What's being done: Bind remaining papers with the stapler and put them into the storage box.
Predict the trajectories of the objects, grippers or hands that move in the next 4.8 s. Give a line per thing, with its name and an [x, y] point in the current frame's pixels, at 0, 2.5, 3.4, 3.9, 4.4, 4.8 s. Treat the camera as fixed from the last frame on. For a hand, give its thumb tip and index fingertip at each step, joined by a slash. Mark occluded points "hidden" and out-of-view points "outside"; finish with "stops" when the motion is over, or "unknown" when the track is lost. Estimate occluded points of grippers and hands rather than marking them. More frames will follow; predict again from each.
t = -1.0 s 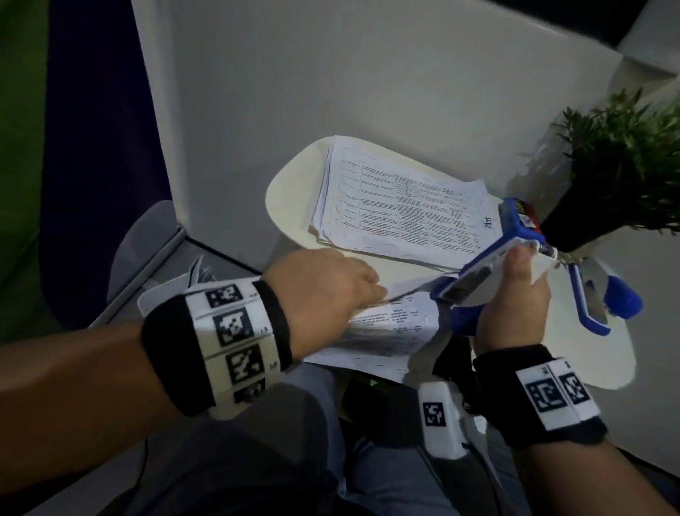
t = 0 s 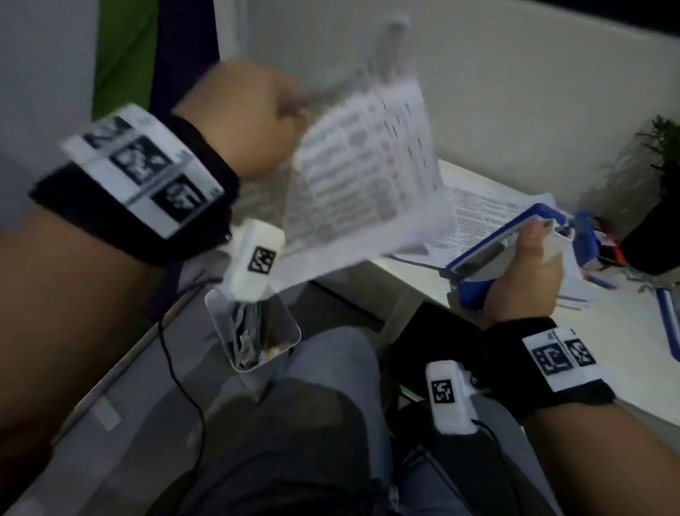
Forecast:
blue and white stapler: [501, 253] [483, 250] [484, 251] [483, 250] [482, 252] [501, 253]
printed paper set: [345, 186] [243, 282] [243, 284] [237, 302] [252, 298] hidden
left hand: [303, 102]/[297, 113] [239, 306]/[226, 300] [240, 264]/[242, 245] [216, 275]/[221, 269] [256, 332]/[257, 312] [381, 200]/[363, 184]
right hand: [534, 213]/[518, 223] [516, 215]/[488, 219] [508, 224]/[487, 223] [507, 226]/[492, 222] [510, 228]/[494, 226] [536, 219]/[513, 224]

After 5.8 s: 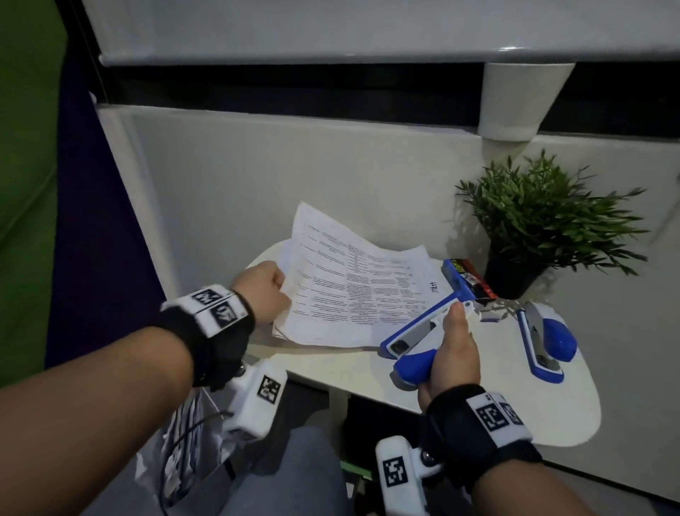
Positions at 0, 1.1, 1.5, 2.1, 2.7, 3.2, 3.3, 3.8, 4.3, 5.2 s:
blue and white stapler: [425, 335] [415, 283] [353, 290] [316, 305] [425, 351] [427, 352] [419, 330] [293, 285] [284, 302] [422, 348]
printed paper set with small handwritten label: [356, 293] [330, 407] [318, 418] [319, 432] [322, 392] [315, 392] [312, 388] [300, 426] [292, 434] [330, 397]
left hand: [285, 301]/[282, 290] [266, 364]/[269, 362] [266, 370]/[272, 366] [281, 384]/[295, 362] [230, 381]/[274, 354] [242, 349]/[254, 336] [234, 337]/[248, 331] [240, 362]/[271, 337] [241, 370]/[263, 345] [254, 404]/[287, 373]
right hand: [449, 299]/[425, 301] [404, 250]/[423, 252] [343, 254]/[356, 265] [300, 268]/[316, 280] [443, 309]/[426, 321] [446, 308]/[420, 322] [442, 283]/[418, 298] [262, 245]/[298, 257] [267, 270]/[286, 295] [426, 297]/[414, 315]

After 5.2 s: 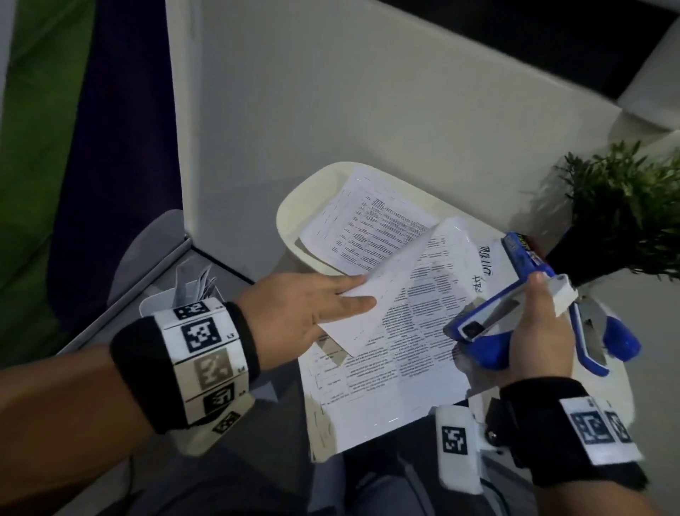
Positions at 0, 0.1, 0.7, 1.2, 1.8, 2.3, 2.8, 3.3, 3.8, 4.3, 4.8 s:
blue and white stapler: [507, 315] [505, 314] [455, 214] [416, 234] [492, 296] [509, 309] [520, 309] [448, 230] [415, 243] [490, 288] [492, 300]
printed paper set with small handwritten label: [395, 335] [395, 335] [378, 350] [367, 359] [380, 319] [433, 334] [402, 341] [369, 369] [369, 381] [375, 322] [382, 334]
left hand: [323, 322]/[366, 302] [325, 321]/[370, 301] [341, 272]/[357, 257] [349, 286]/[340, 300] [314, 265]/[344, 236] [364, 390]/[411, 381] [350, 331]/[391, 306] [350, 272]/[355, 284] [356, 291]/[339, 313] [316, 252]/[341, 241] [339, 312]/[367, 298]
right hand: [534, 266]/[505, 281] [527, 260]/[504, 274] [476, 154]/[454, 180] [422, 193]/[412, 226] [538, 234]/[510, 247] [543, 271]/[516, 269] [579, 270]/[532, 276] [490, 160]/[438, 208] [413, 184]/[397, 223] [524, 236]/[505, 243] [513, 257]/[496, 265]

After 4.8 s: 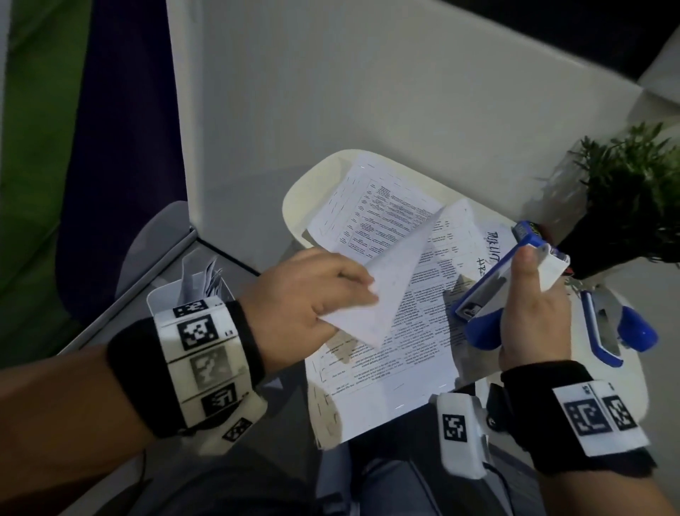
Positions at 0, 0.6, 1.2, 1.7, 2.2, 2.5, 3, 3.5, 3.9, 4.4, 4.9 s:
blue and white stapler: [505, 289] [454, 230] [426, 241] [425, 241] [425, 241] [425, 240] [426, 240] [425, 239] [425, 239] [426, 240] [420, 239]
printed paper set with small handwritten label: [393, 325] [215, 109] [166, 223] [162, 289] [189, 313] [195, 302] [197, 315] [204, 306] [207, 315] [220, 312] [221, 313]
printed paper set with large handwritten label: [377, 213] [363, 151] [232, 286] stops
left hand: [349, 303]/[377, 288] outside [105, 133]/[133, 132] [146, 215]/[172, 222] [177, 248]/[178, 248] [166, 253]/[182, 250] [191, 265]/[187, 275] [177, 264]/[171, 269] [188, 290]/[186, 283] [215, 297]/[219, 275] [206, 343]/[213, 303]
right hand: [529, 245]/[509, 253] [506, 193]/[469, 206] [452, 216]/[432, 222] [453, 218]/[433, 219] [453, 216]/[434, 217] [454, 218]/[437, 217] [453, 217]/[429, 218] [451, 217]/[428, 217] [451, 216]/[429, 214] [452, 217]/[430, 215] [427, 219]/[426, 215]

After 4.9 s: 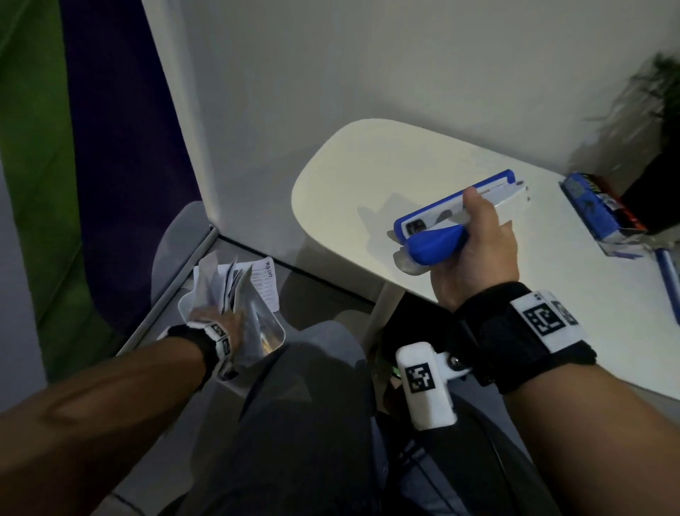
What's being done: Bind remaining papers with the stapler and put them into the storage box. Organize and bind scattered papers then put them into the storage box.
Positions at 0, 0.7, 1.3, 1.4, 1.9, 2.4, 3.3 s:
blue and white stapler: [455, 217] [582, 278] [651, 298] [662, 301] hidden hidden hidden
left hand: [240, 346]/[242, 305] [324, 188]/[308, 174] [334, 199]/[303, 155] [332, 198]/[298, 153] [179, 218]/[171, 214] [49, 254]/[43, 241] [136, 239]/[134, 233]
right hand: [462, 193]/[459, 187] [548, 226]/[549, 241] [613, 243]/[647, 274] [637, 229]/[672, 268] [377, 157]/[386, 146] [232, 226]/[240, 205] [268, 235]/[280, 231]

